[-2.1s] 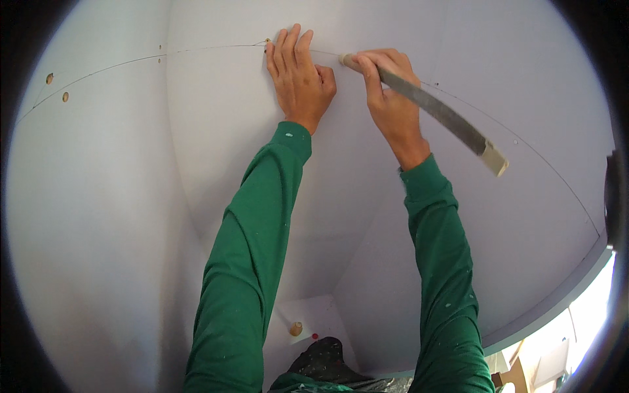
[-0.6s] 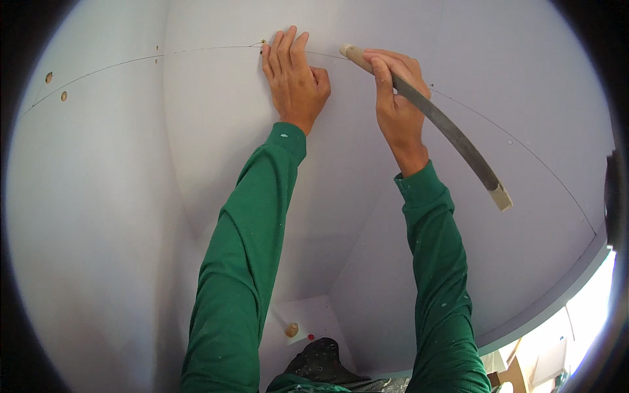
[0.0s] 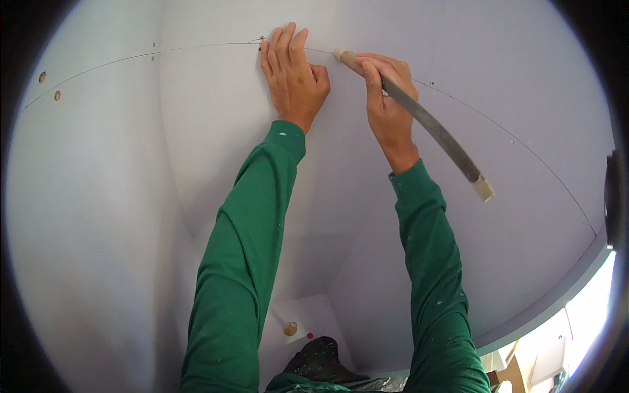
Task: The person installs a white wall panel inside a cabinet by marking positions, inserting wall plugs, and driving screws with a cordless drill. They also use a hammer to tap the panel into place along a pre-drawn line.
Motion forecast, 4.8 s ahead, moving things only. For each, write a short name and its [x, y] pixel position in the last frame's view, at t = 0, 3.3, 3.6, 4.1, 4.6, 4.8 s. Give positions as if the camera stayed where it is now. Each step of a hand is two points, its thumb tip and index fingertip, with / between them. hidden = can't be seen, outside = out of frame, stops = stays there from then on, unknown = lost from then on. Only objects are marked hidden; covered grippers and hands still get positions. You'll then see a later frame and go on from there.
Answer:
long metal file with taped ends: [424, 116] [334, 385] [318, 354] [386, 218] [410, 109] [394, 115]
right hand: [369, 63]/[360, 60] outside [324, 368]/[321, 364] [365, 175]/[350, 156] [352, 66]/[343, 60] [338, 70]/[333, 64]

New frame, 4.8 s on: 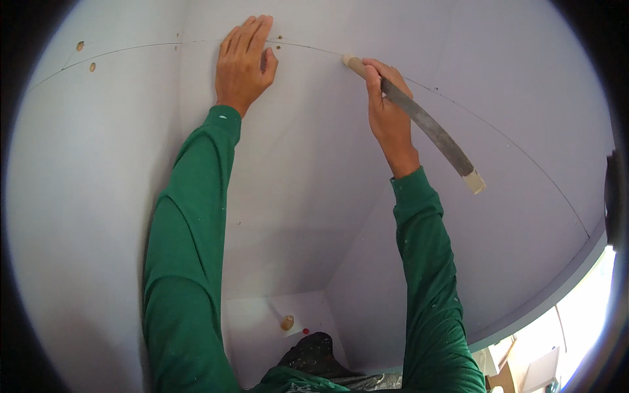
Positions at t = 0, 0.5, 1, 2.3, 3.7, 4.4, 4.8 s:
long metal file with taped ends: [420, 116] [436, 258] [346, 368] outside outside [344, 383] [344, 385]
small white screw cover cap: hidden hidden hidden hidden [272, 314] [303, 80] [311, 57]
left hand: [267, 48]/[272, 17] [279, 54]/[278, 24] [286, 69]/[281, 38] [278, 335]/[275, 333] [274, 318]/[274, 316] [289, 79]/[286, 74] [293, 61]/[284, 47]
right hand: [372, 68]/[367, 62] [396, 207]/[380, 213] [342, 386]/[344, 390] outside outside outside outside

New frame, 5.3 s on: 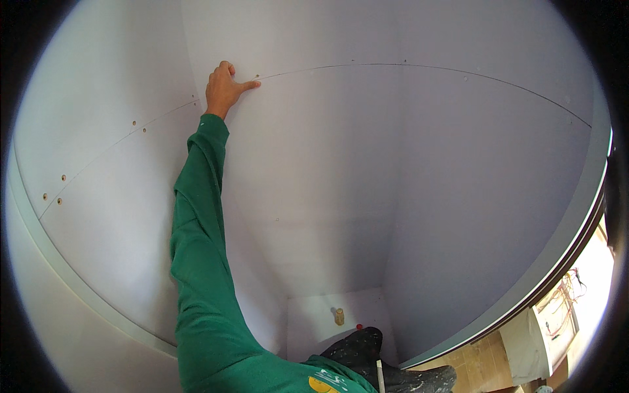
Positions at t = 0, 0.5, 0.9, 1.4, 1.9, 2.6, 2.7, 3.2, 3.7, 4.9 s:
long metal file with taped ends: [380, 379] [379, 381] [384, 382] [385, 383] [385, 382] [392, 380] [396, 361] [327, 80] [294, 60] [327, 69]
left hand: [258, 85]/[232, 75] [256, 85]/[231, 68] [257, 85]/[235, 69] [251, 88]/[233, 72] [254, 86]/[236, 70] [242, 80]/[229, 69] [243, 85]/[232, 74] [249, 95]/[240, 84] [248, 96]/[240, 86] [254, 94]/[239, 80]
right hand: outside outside outside outside outside [384, 385]/[385, 382] [375, 360]/[376, 358] [288, 89]/[291, 88] [253, 79]/[260, 74] [281, 94]/[290, 97]

